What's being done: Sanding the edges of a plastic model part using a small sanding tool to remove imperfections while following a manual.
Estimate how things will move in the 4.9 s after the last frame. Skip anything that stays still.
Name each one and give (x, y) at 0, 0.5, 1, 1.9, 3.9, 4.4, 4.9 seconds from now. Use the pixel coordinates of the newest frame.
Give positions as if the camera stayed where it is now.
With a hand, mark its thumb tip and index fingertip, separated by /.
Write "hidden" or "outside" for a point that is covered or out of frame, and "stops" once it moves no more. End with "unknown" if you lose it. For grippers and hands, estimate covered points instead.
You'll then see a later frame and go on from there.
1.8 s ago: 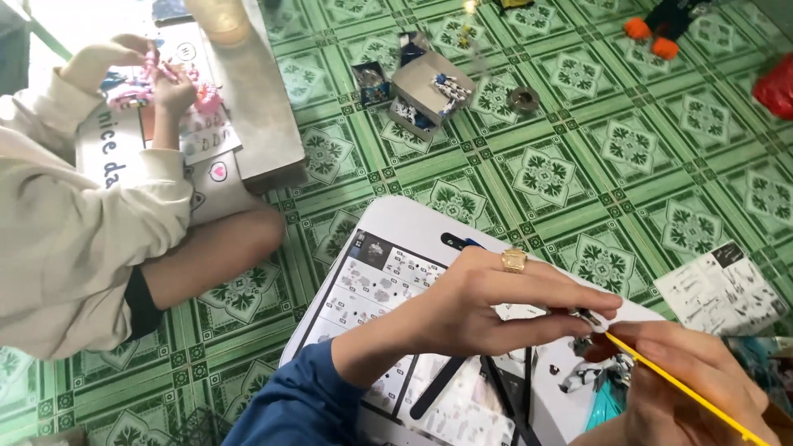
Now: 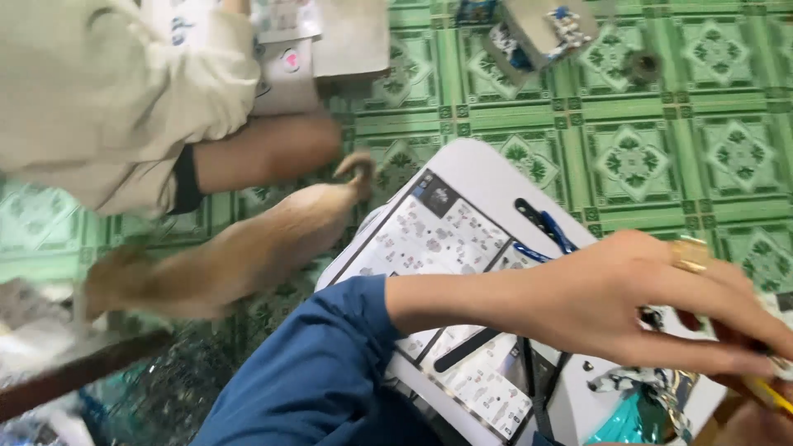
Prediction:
small black-and-white model part: (778, 369) (759, 353) (758, 351) (746, 353) (727, 354) (726, 330) (744, 345)
left hand: (740, 366)/(776, 355) (710, 343)/(767, 337) (712, 355)/(767, 338) (706, 360)/(760, 344) (691, 327)/(741, 322) (690, 337)/(737, 327) (694, 343)/(749, 322)

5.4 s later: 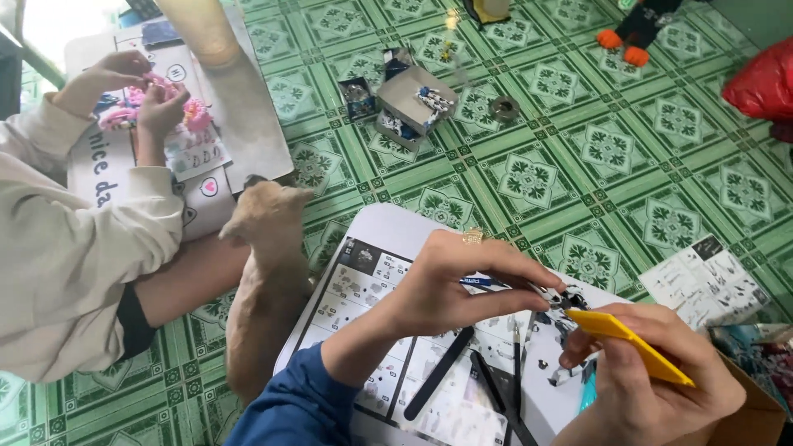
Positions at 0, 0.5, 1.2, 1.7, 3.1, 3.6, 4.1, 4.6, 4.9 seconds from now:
yellow flat plastic tool: (629, 343) (619, 344) (623, 347) (619, 343) (654, 359) (652, 364) (639, 361) (629, 354) (626, 347)
left hand: (536, 312)/(548, 287) (538, 316)/(547, 297) (538, 318)/(548, 301) (531, 315)/(542, 301) (538, 331)/(544, 310) (539, 321)/(560, 287) (538, 319)/(561, 290) (532, 316)/(551, 289) (531, 317)/(550, 291)
right hand: (614, 345)/(628, 322) (601, 342)/(617, 317) (611, 350)/(625, 325) (602, 341)/(610, 312) (601, 347)/(604, 329) (596, 351)/(605, 323) (591, 350)/(603, 325) (576, 339)/(588, 313) (574, 337)/(584, 317)

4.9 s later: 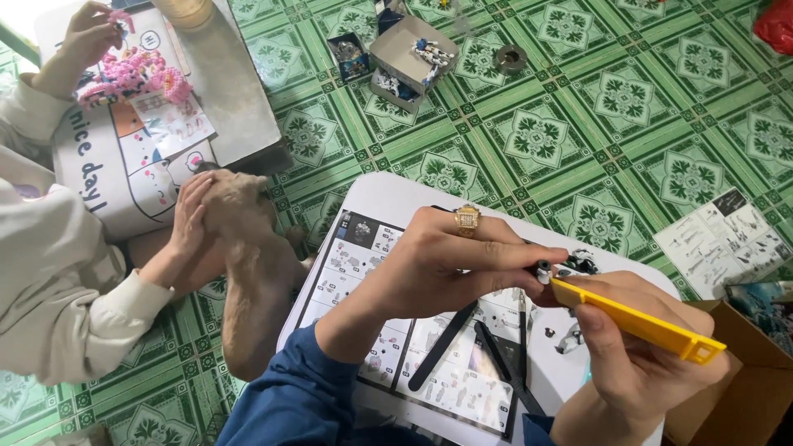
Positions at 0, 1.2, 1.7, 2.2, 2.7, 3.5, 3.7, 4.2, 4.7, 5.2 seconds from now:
yellow flat plastic tool: (637, 321) (630, 278) (630, 266) (621, 292) (621, 293) (654, 314) (653, 321) (652, 336) (648, 331) (643, 326)
small black-and-white model part: (543, 271) (554, 253) (549, 231) (549, 231) (549, 237) (564, 250) (558, 254) (557, 269) (566, 265) (558, 266)
left hand: (532, 292)/(554, 264) (535, 261)/(555, 245) (533, 252)/(560, 209) (532, 250)/(565, 205) (528, 259)/(567, 216) (545, 278)/(563, 246) (546, 280)/(554, 255) (548, 295)/(559, 268) (544, 288)/(561, 270) (542, 280)/(561, 265)
right hand: (580, 311)/(591, 289) (611, 269)/(598, 238) (595, 264)/(583, 233) (573, 271)/(580, 250) (576, 281)/(586, 256) (619, 298)/(630, 277) (612, 303)/(626, 282) (598, 320)/(617, 299) (596, 313)/(616, 291) (593, 309)/(615, 287)

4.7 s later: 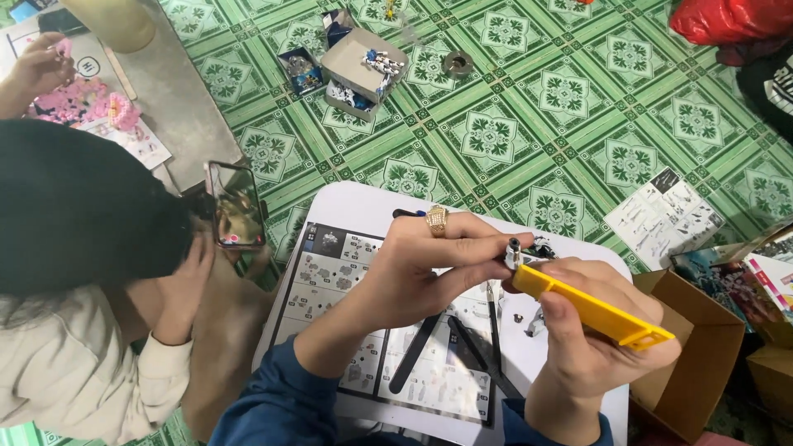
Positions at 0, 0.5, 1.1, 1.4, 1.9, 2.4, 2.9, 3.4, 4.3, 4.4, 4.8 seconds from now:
yellow flat plastic tool: (592, 307) (588, 303) (584, 297) (589, 291) (628, 300) (619, 297) (613, 280) (602, 274) (605, 257) (603, 255) (594, 264)
small black-and-white model part: (513, 254) (506, 255) (503, 247) (506, 251) (521, 253) (538, 249) (539, 241) (530, 237) (532, 231) (530, 232) (516, 225)
left hand: (497, 278)/(509, 259) (494, 270)/(508, 255) (488, 264)/(503, 247) (492, 271)/(508, 248) (499, 270)/(519, 237) (505, 261)/(527, 234) (511, 252)/(526, 223) (505, 246)/(519, 226) (504, 243)/(524, 218) (502, 244)/(522, 217) (502, 246)/(507, 217)
right hand: (546, 296)/(561, 273) (543, 292)/(560, 270) (536, 284)/(554, 262) (543, 286)/(555, 267) (574, 281)/(563, 261) (543, 261)/(559, 243) (543, 251)/(561, 233) (537, 249)/(546, 234) (538, 240)/(548, 233) (536, 241)/(547, 233) (525, 245)/(535, 226)

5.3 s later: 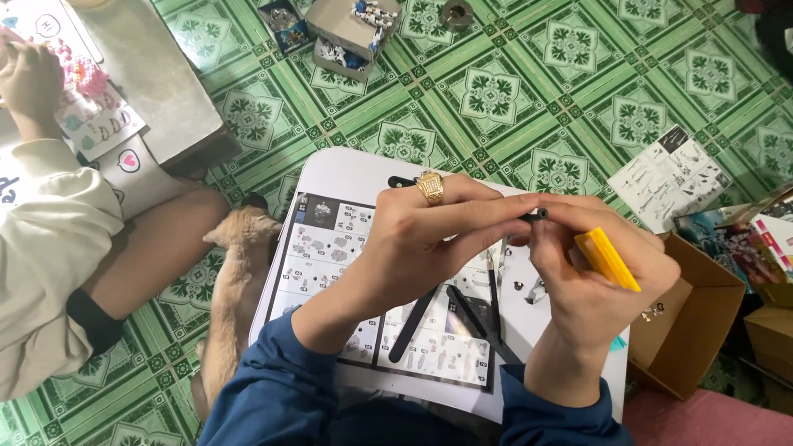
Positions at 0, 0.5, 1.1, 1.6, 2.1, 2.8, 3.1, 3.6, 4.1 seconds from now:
yellow flat plastic tool: (606, 259) (605, 248) (657, 301) (648, 311) (641, 310) (638, 305) (640, 305) (644, 300) (651, 282)
small black-and-white model part: (534, 216) (530, 208) (521, 249) (526, 258) (529, 258) (532, 256) (532, 257) (537, 255) (538, 247)
left hand: (513, 235)/(530, 205) (513, 232)/(530, 200) (502, 259)/(514, 225) (505, 264)/(521, 234) (509, 263)/(522, 237) (512, 263)/(521, 240) (514, 263)/(524, 240) (518, 261)/(525, 238) (523, 257)/(537, 229)
right hand: (536, 232)/(550, 210) (542, 223)/(552, 212) (614, 289)/(594, 251) (606, 300)/(584, 265) (600, 288)/(589, 267) (595, 280)/(581, 265) (596, 279)/(583, 265) (608, 274)/(590, 261) (616, 257)/(618, 253)

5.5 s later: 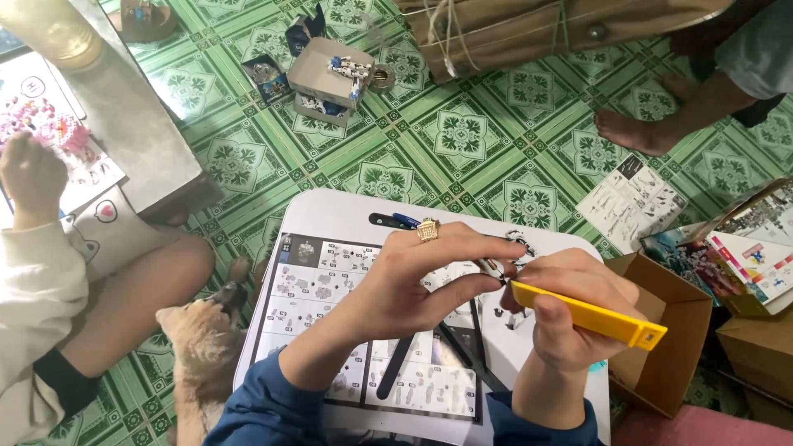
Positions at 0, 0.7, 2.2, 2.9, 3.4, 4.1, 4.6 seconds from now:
yellow flat plastic tool: (587, 315) (590, 309) (582, 288) (579, 316) (581, 314) (580, 288) (597, 293)
left hand: (495, 279)/(513, 249) (486, 286)/(513, 256) (484, 284)/(500, 256) (480, 288)/(488, 248) (479, 292)/(494, 261) (483, 287)/(496, 270) (481, 288)/(489, 267)
right hand: (545, 293)/(528, 288) (538, 292)/(538, 276) (538, 275)/(535, 297) (556, 297)/(533, 282) (553, 290)/(532, 276) (549, 271)/(543, 271) (578, 271)/(549, 266)

